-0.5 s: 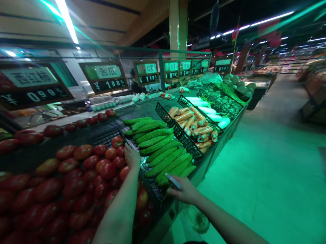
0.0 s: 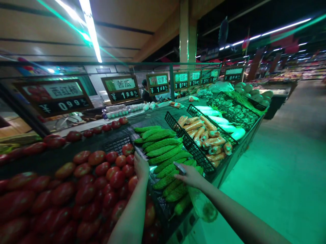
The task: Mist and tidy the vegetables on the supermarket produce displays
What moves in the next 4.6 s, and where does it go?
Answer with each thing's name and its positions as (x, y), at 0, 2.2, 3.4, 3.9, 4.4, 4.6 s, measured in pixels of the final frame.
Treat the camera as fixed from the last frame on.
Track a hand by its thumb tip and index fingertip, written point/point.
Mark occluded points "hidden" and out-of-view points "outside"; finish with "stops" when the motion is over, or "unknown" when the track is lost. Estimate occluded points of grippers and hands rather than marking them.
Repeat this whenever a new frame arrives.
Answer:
clear plastic spray bottle: (200, 199) (246, 228) (239, 165) (252, 157) (234, 153) (242, 146)
left hand: (141, 159)/(136, 152) (141, 152)/(134, 152) unknown
right hand: (175, 176)/(178, 174) (229, 215)/(229, 211) (227, 159)/(224, 156) (232, 144)/(230, 142) (214, 143)/(210, 139) (224, 134)/(220, 130)

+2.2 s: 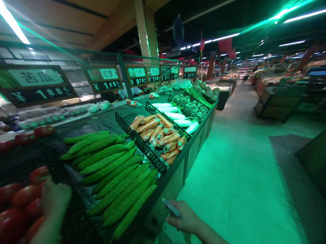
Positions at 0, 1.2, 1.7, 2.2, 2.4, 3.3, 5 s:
clear plastic spray bottle: (181, 230) (183, 162) (195, 151) (179, 151) (189, 142) (180, 130) hidden
right hand: (168, 222)/(170, 216) (173, 158)/(172, 156) (181, 141)/(180, 139) (163, 144)/(160, 140) (174, 132)/(172, 128) (166, 120)/(166, 121) unknown

